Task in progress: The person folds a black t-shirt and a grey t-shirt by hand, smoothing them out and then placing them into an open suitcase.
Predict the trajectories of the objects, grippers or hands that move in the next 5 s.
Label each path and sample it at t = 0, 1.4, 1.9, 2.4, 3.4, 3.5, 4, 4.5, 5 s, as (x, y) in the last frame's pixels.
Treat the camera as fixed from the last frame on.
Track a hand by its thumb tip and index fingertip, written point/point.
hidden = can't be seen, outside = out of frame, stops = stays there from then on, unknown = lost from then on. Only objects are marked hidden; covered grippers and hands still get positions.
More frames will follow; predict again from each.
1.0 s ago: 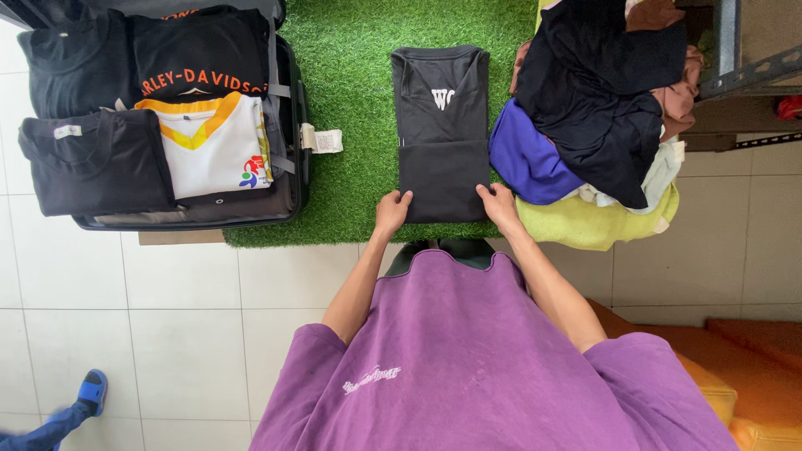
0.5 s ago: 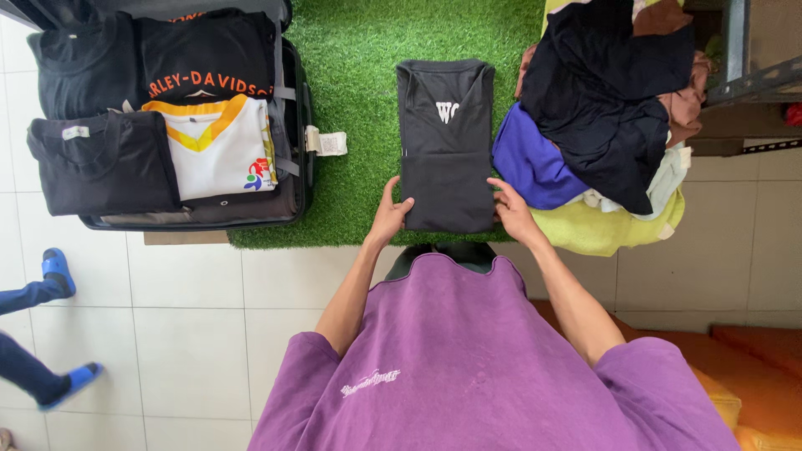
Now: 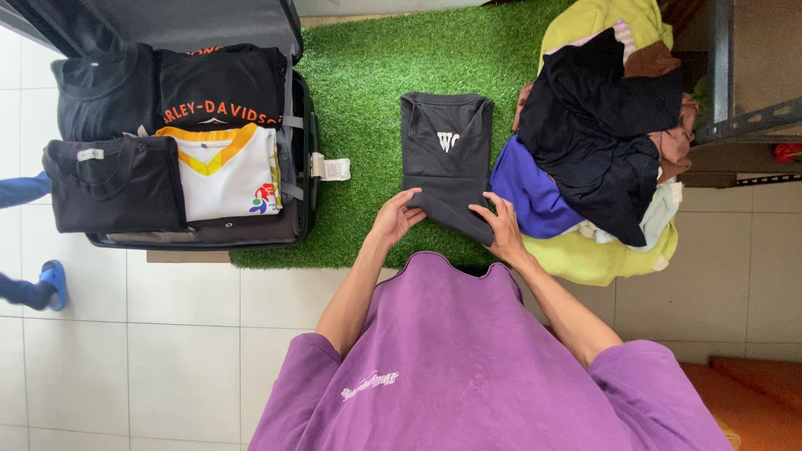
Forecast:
dark grey t-shirt: (447, 165) (448, 142) (448, 143) (447, 146) (438, 127) (425, 104) (437, 134) (447, 153) (452, 154)
left hand: (409, 193)/(420, 189) (413, 132)/(407, 134) (438, 131)/(430, 105) (436, 135)/(416, 114) (431, 135)/(424, 122) (442, 128)/(420, 104) (457, 154)/(451, 136) (416, 172)/(402, 166) (407, 144)/(405, 137)
right hand: (477, 232)/(472, 205) (486, 135)/(499, 122) (465, 128)/(472, 101) (460, 133)/(478, 110) (421, 177)/(442, 124) (422, 168)/(447, 114) (475, 163)/(474, 153) (484, 171)/(492, 166) (482, 123)/(486, 109)

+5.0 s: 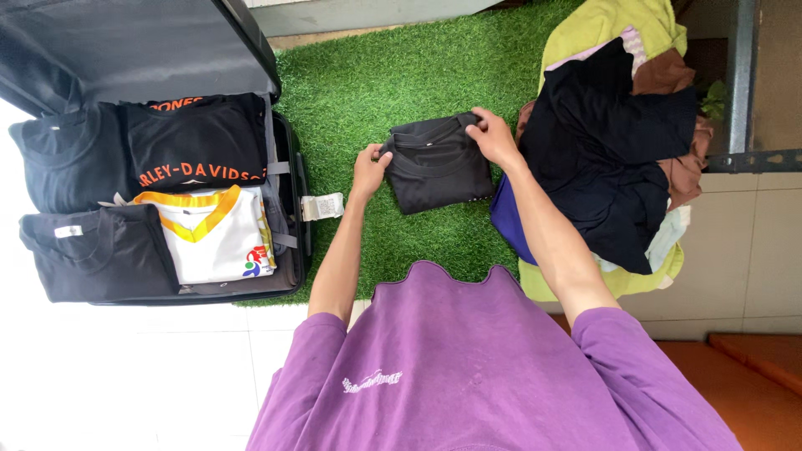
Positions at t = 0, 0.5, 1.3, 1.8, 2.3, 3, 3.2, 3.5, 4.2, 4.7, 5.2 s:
dark grey t-shirt: (439, 163) (437, 159) (434, 157) (435, 159) (436, 169) (440, 201) (429, 217) (387, 256) (225, 259) (230, 251) (221, 264)
left hand: (389, 154)/(387, 146) (388, 136)/(385, 134) (430, 168)/(413, 144) (407, 181)/(385, 173) (403, 173)/(406, 172) (398, 207)/(391, 183) (374, 223)/(370, 195) (329, 270)/(324, 233) (154, 271)/(165, 250) (166, 256)/(163, 248) (166, 268)/(132, 257)
right hand: (470, 130)/(473, 112) (478, 117)/(480, 109) (444, 169)/(452, 142) (474, 171)/(495, 153) (471, 163)/(464, 170) (486, 205)/(480, 180) (476, 225)/(472, 195) (439, 265)/(441, 223) (280, 263)/(282, 217) (272, 246)/(279, 206) (275, 258)/(292, 205)

